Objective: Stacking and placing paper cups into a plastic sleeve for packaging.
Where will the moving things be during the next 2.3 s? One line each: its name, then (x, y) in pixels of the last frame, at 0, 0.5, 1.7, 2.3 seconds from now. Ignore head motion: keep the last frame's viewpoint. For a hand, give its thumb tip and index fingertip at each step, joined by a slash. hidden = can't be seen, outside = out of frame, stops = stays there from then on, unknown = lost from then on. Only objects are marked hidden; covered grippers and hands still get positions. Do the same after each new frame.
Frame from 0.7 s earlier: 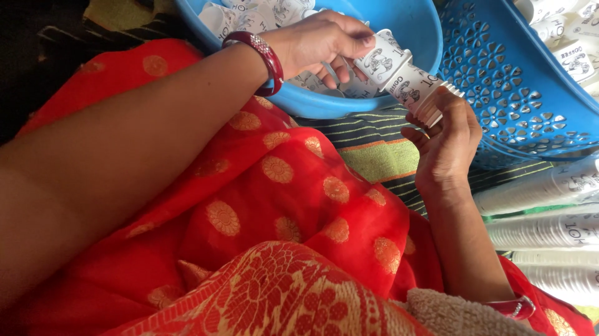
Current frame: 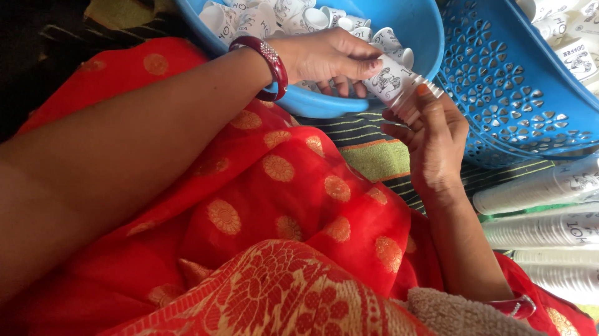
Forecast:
white printed paper cup: (388, 79) (402, 79) (403, 83) hidden
white printed paper cup: hidden hidden (355, 40) (389, 75)
left hand: (381, 67)/(388, 68) (335, 104)/(331, 98) (356, 24)/(347, 34) (390, 62)/(383, 53)
right hand: (429, 89)/(410, 88) (431, 89)/(422, 88) (429, 91)/(423, 92) (420, 94)/(412, 95)

